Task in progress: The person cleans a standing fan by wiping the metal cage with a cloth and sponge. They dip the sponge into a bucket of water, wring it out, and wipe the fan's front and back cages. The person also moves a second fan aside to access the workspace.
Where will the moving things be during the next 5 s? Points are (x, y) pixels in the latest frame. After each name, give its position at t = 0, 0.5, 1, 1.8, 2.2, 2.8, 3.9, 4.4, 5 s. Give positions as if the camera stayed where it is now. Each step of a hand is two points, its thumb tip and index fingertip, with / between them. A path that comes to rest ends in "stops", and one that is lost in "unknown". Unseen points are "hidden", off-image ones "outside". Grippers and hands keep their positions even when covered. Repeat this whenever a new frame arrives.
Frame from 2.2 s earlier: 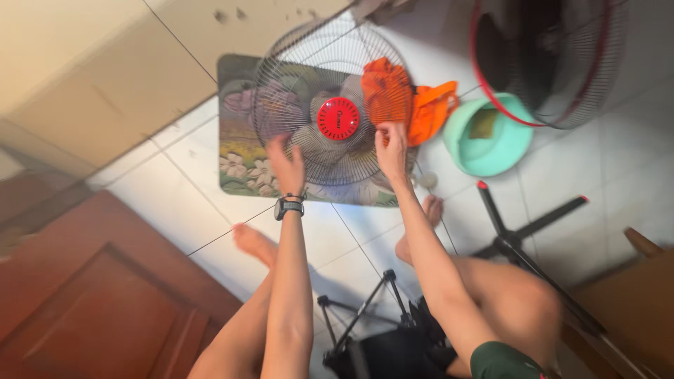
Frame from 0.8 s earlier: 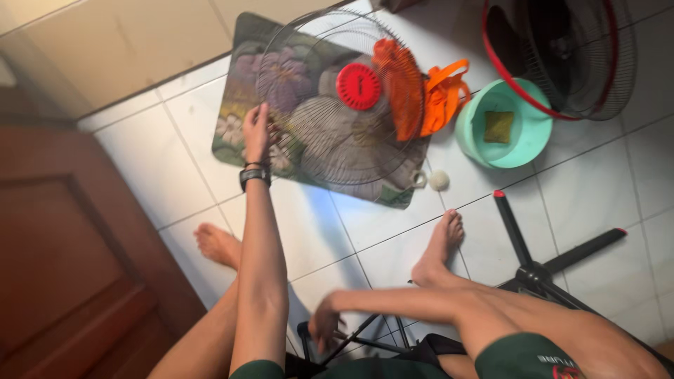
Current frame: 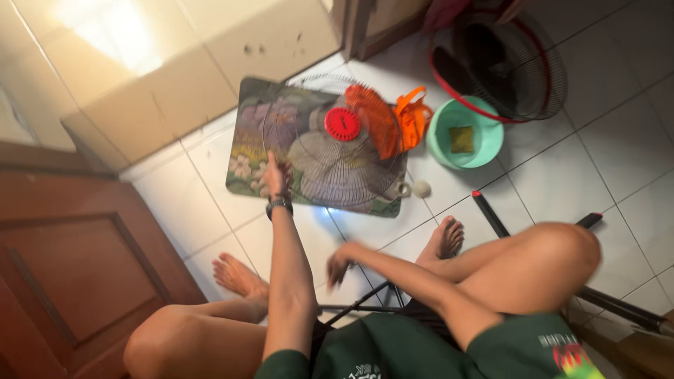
black wire fan grille with red hub: (337, 132) (332, 138) (333, 145) (325, 77) (302, 100) (289, 122) (298, 119) (286, 143) (295, 115)
yellow-green sponge: (461, 139) (459, 135) (456, 132) (441, 133) (441, 136) (403, 106) (301, 79) (312, 102) (323, 106)
left hand: (269, 150)/(285, 158) (283, 164)/(271, 163) (286, 175)/(275, 183) (276, 128)/(273, 113) (269, 128)/(263, 114) (264, 127)/(267, 121) (251, 138)/(269, 134) (236, 99)/(256, 95) (261, 147)/(261, 128)
right hand: (325, 270)/(334, 274) (444, 135)/(447, 143) (446, 138)/(457, 129) (434, 116)/(431, 117) (429, 125)/(427, 134) (396, 106)/(397, 109) (279, 113)/(292, 81) (305, 109)/(302, 96) (297, 119)/(305, 94)

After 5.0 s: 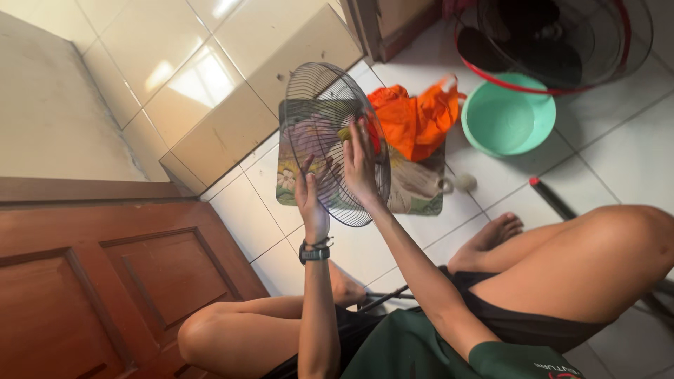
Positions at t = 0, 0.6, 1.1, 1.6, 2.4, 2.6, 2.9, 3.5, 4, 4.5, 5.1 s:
black wire fan grille with red hub: (337, 142) (346, 157) (349, 154) (343, 146) (348, 144) (332, 150) (339, 157) (332, 168) (321, 153) (318, 155) (333, 156)
yellow-green sponge: (345, 135) (323, 169) (366, 148) (323, 184) (329, 160) (343, 173) (307, 162) (330, 92) (315, 169) (325, 156) (367, 90)
left hand: (310, 176)/(310, 159) (302, 168)/(308, 151) (313, 166)/(307, 144) (298, 152)/(287, 133) (309, 173)/(313, 164) (291, 147)/(298, 142) (290, 154)/(309, 147) (287, 170)/(311, 164) (268, 154)/(269, 153) (276, 148)/(269, 160) (293, 157)/(281, 170)
right hand: (340, 145)/(344, 122) (338, 180)/(337, 164) (351, 169)/(353, 145) (336, 195)/(337, 180) (329, 177)/(332, 157) (338, 184)/(338, 165) (316, 174)/(310, 158) (324, 97)/(325, 92) (312, 174)/(308, 166) (327, 163)/(327, 162) (371, 87)/(368, 88)

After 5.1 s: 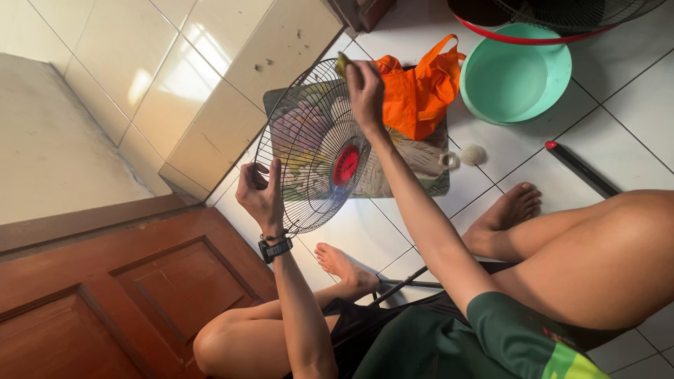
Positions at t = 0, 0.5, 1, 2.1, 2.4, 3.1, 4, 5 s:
black wire fan grille with red hub: (318, 149) (311, 140) (311, 154) (310, 153) (306, 159) (318, 138) (320, 154) (314, 159)
yellow-green sponge: (343, 65) (329, 121) (342, 132) (267, 146) (313, 127) (264, 133) (279, 145) (322, 130)
left hand: (275, 160)/(267, 175) (264, 144)/(261, 161) (264, 155)/(261, 172) (259, 167)/(276, 154) (261, 177)/(279, 161) (292, 183)/(304, 173) (274, 168)/(280, 152) (268, 166)/(296, 171)
right hand: (347, 62)/(345, 62) (339, 128)/(335, 127) (338, 126)/(341, 127) (279, 163)/(265, 146) (312, 135)/(310, 115) (274, 150)/(261, 123) (295, 152)/(286, 136) (326, 138)/(315, 117)

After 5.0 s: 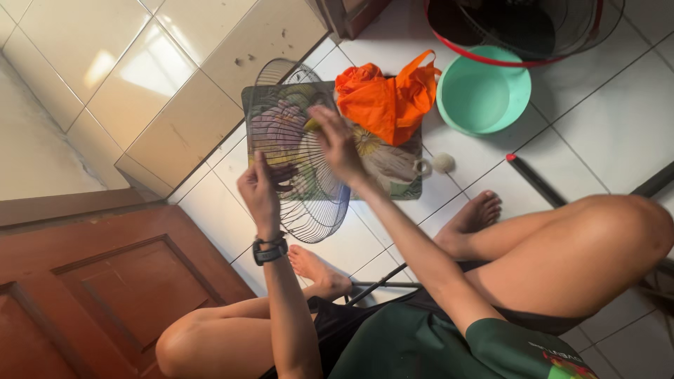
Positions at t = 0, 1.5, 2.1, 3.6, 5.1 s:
black wire fan grille with red hub: (305, 149) (342, 124) (322, 139) (318, 134) (311, 153)
yellow-green sponge: (314, 123) (292, 113) (347, 110) (290, 149) (316, 121)
left hand: (258, 152)/(284, 161) (293, 134)/(294, 120) (282, 168)/(287, 152) (291, 165)/(282, 142) (265, 155)/(276, 139)
right hand: (317, 132)/(309, 109) (301, 137)/(290, 114) (345, 120)/(347, 102) (299, 168)/(288, 145) (319, 129)/(317, 106)

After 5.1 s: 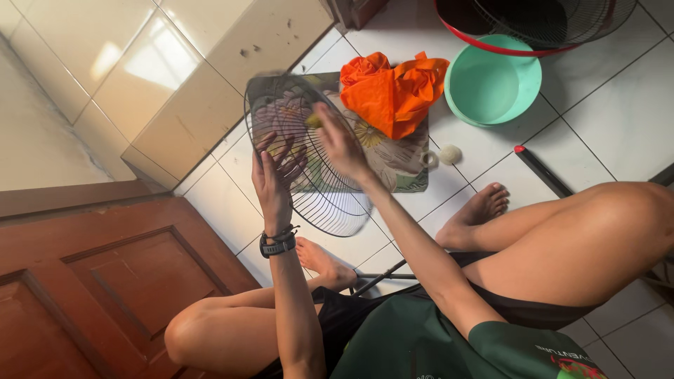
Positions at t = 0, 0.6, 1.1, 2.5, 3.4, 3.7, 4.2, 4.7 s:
black wire fan grille with red hub: (311, 152) (294, 130) (315, 129) (321, 145) (323, 142) (319, 134) (320, 141) (319, 128)
yellow-green sponge: (315, 119) (304, 110) (332, 80) (270, 163) (295, 188) (327, 181) (243, 171) (296, 169)
left hand: (264, 155)/(275, 138) (278, 162)/(280, 139) (305, 171)/(278, 129) (265, 171)/(246, 148) (272, 161)/(257, 140) (270, 131)/(257, 108) (315, 203)/(277, 178) (293, 170)/(254, 148)
right hand: (318, 127)/(316, 103) (309, 121)/(303, 97) (331, 80)/(331, 60) (272, 190)/(268, 171) (309, 192)/(310, 186) (328, 180)/(327, 178) (264, 169)/(261, 159) (296, 171)/(296, 165)

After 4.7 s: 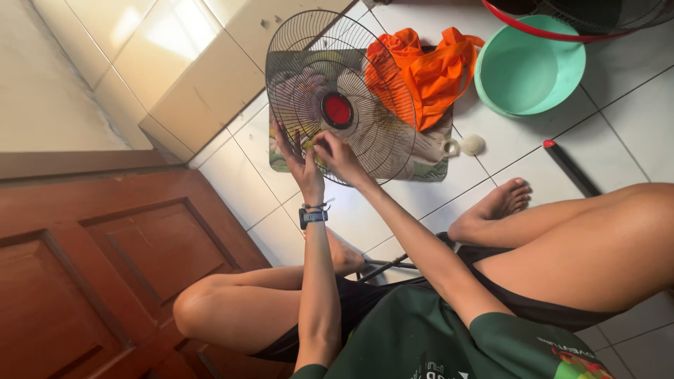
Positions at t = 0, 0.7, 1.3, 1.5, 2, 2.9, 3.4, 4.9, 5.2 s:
black wire fan grille with red hub: (341, 103) (337, 113) (343, 104) (342, 99) (359, 112) (345, 100) (358, 102) (337, 100) (329, 95)
yellow-green sponge: (314, 145) (305, 130) (297, 117) (309, 119) (315, 135) (329, 133) (339, 138) (323, 142) (334, 148)
left hand: (311, 147)/(273, 121) (282, 112)/(266, 92) (315, 149)/(288, 123) (305, 129)/(287, 96) (301, 108)/(291, 87) (299, 105)/(284, 80) (314, 135)/(297, 112) (307, 147)/(277, 126) (289, 130)/(263, 109)
right hand: (314, 148)/(315, 141) (296, 140)/(295, 131) (298, 114)/(296, 103) (305, 133)/(300, 115) (312, 147)/(312, 132) (325, 140)/(322, 126) (341, 146)/(341, 134) (320, 146)/(319, 138) (338, 157)/(334, 142)

